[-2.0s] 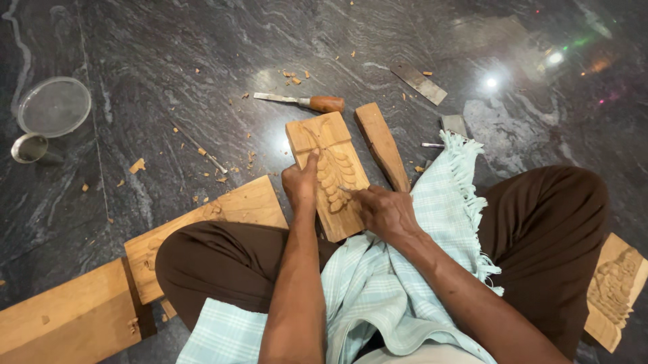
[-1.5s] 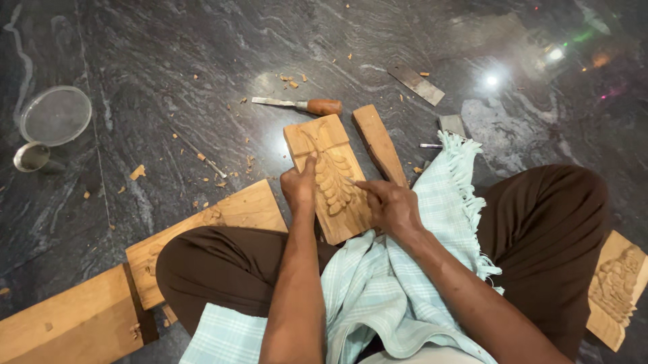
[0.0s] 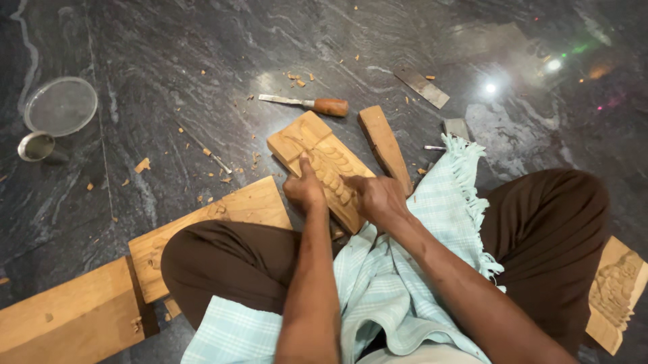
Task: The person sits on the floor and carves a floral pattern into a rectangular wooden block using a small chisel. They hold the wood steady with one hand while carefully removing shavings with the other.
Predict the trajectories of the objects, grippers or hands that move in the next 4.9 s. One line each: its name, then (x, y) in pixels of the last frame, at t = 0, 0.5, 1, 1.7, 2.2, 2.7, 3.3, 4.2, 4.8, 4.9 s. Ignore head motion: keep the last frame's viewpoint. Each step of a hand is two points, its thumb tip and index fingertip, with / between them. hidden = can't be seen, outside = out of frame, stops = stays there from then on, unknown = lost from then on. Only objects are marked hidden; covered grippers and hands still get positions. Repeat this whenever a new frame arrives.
wooden block with carved leaf pattern: (323, 170) (322, 165) (319, 167) (315, 167) (319, 167) (318, 168) (319, 166) (359, 137) (321, 153) (316, 158)
small thin metal chisel: (341, 177) (339, 197) (340, 174) (339, 176) (348, 173) (344, 177) (386, 165) (449, 146) (401, 150) (400, 149)
left hand: (304, 153)/(306, 173) (298, 152)/(300, 172) (296, 155)/(301, 176) (292, 156)/(299, 177) (294, 157)/(299, 178) (293, 159)/(298, 180) (294, 156)/(302, 177) (347, 157)/(355, 133) (296, 149)/(294, 145) (292, 153)/(291, 149)
right hand: (358, 192)/(346, 181) (357, 204)/(349, 196) (356, 187)/(345, 176) (351, 181)/(341, 176) (363, 186)/(352, 177) (358, 187)/(349, 178) (356, 206)/(346, 199) (454, 156)/(449, 145) (403, 160)/(398, 173) (398, 159)/(396, 171)

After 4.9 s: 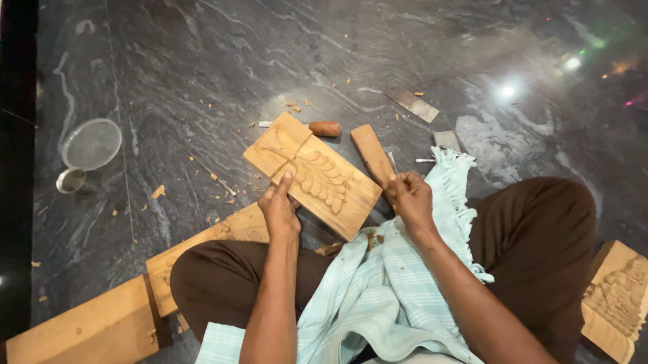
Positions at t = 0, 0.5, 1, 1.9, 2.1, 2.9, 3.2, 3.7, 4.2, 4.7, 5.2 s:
wooden block with carved leaf pattern: (313, 177) (330, 192) (318, 195) (314, 200) stops
small thin metal chisel: (393, 165) (372, 182) (358, 205) (334, 222) (333, 222) (335, 222) (334, 222) (334, 219) (334, 217) (337, 212) (344, 212)
left hand: (289, 174)/(289, 171) (307, 184)/(311, 178) (298, 190)/(301, 190) (294, 194)/(302, 203) (294, 194)/(303, 204) (294, 193)/(299, 202) (294, 195)/(295, 197) (294, 195)/(295, 192) (296, 196)/(295, 191) (298, 197)/(295, 192) (296, 198)/(299, 198)
right hand: (392, 175)/(391, 186) (371, 194)/(370, 197) (374, 214)/(364, 207) (355, 237)/(339, 221) (351, 238)/(337, 222) (350, 241)/(341, 223) (353, 243)/(340, 223) (345, 239)/(338, 220) (343, 237)/(338, 220) (351, 209)/(336, 211) (359, 224)/(349, 212)

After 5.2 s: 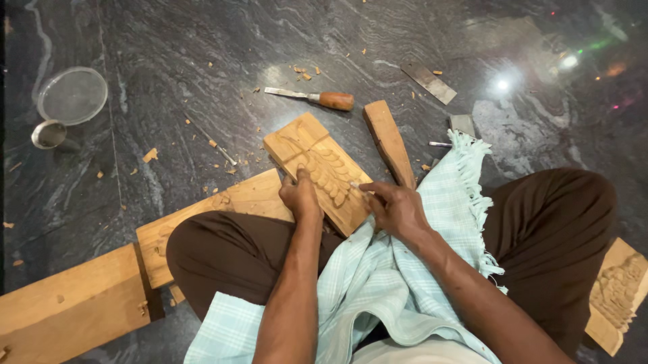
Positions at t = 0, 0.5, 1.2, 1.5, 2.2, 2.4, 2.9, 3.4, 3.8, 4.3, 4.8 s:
wooden block with carved leaf pattern: (320, 173) (329, 168) (331, 168) (331, 167) (331, 164) (330, 168) (330, 169) (331, 167) (331, 166) (328, 167) (326, 166)
small thin metal chisel: (356, 186) (359, 192) (363, 194) (359, 194) hidden hidden hidden (379, 186) stops
left hand: (301, 168)/(303, 168) (307, 170)/(313, 171) (311, 171)/(317, 173) (312, 171)/(319, 174) (318, 170)/(321, 174) (317, 173)/(322, 175) (316, 171)/(320, 174) (317, 174)/(319, 170) (316, 172)/(318, 171) (311, 171)/(313, 169) (306, 169)/(306, 168)
right hand: (371, 200)/(362, 186) (368, 208)/(365, 196) (367, 209)/(366, 200) (366, 211)/(364, 197) (363, 196)/(363, 191) (365, 178)/(374, 184) (397, 155)/(394, 145) (387, 199)/(385, 186) stops

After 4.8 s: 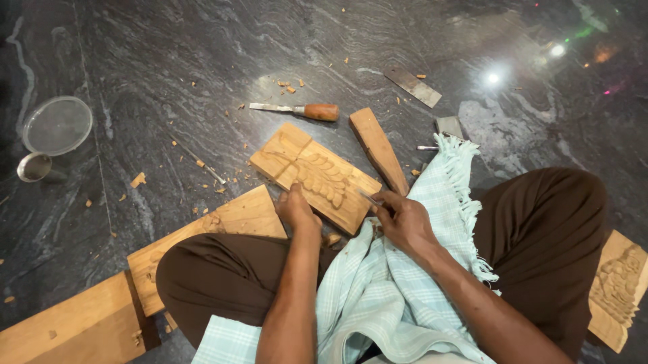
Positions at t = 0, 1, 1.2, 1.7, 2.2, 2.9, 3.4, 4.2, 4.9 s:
wooden block with carved leaf pattern: (316, 178) (314, 166) (310, 160) (308, 162) (306, 167) (308, 183) (329, 167) (334, 172) (333, 187)
small thin metal chisel: (369, 198) (388, 173) (395, 163) (395, 162) (395, 160) (394, 157) (396, 159) (402, 160) (408, 155)
left hand: (297, 182)/(297, 180) (276, 172)/(260, 162) (343, 197)/(292, 184) (369, 181)/(298, 182) (365, 176)/(295, 179) (268, 212)/(289, 187) (348, 222)/(310, 164) (362, 194)/(338, 142) (238, 178)/(216, 167)
right hand: (376, 208)/(376, 198) (393, 187)/(388, 184) (398, 176)/(393, 175) (396, 175)/(392, 173) (399, 174)/(394, 170) (399, 172)/(393, 169) (400, 172)/(394, 171) (406, 174)/(400, 172) (412, 165)/(409, 166)

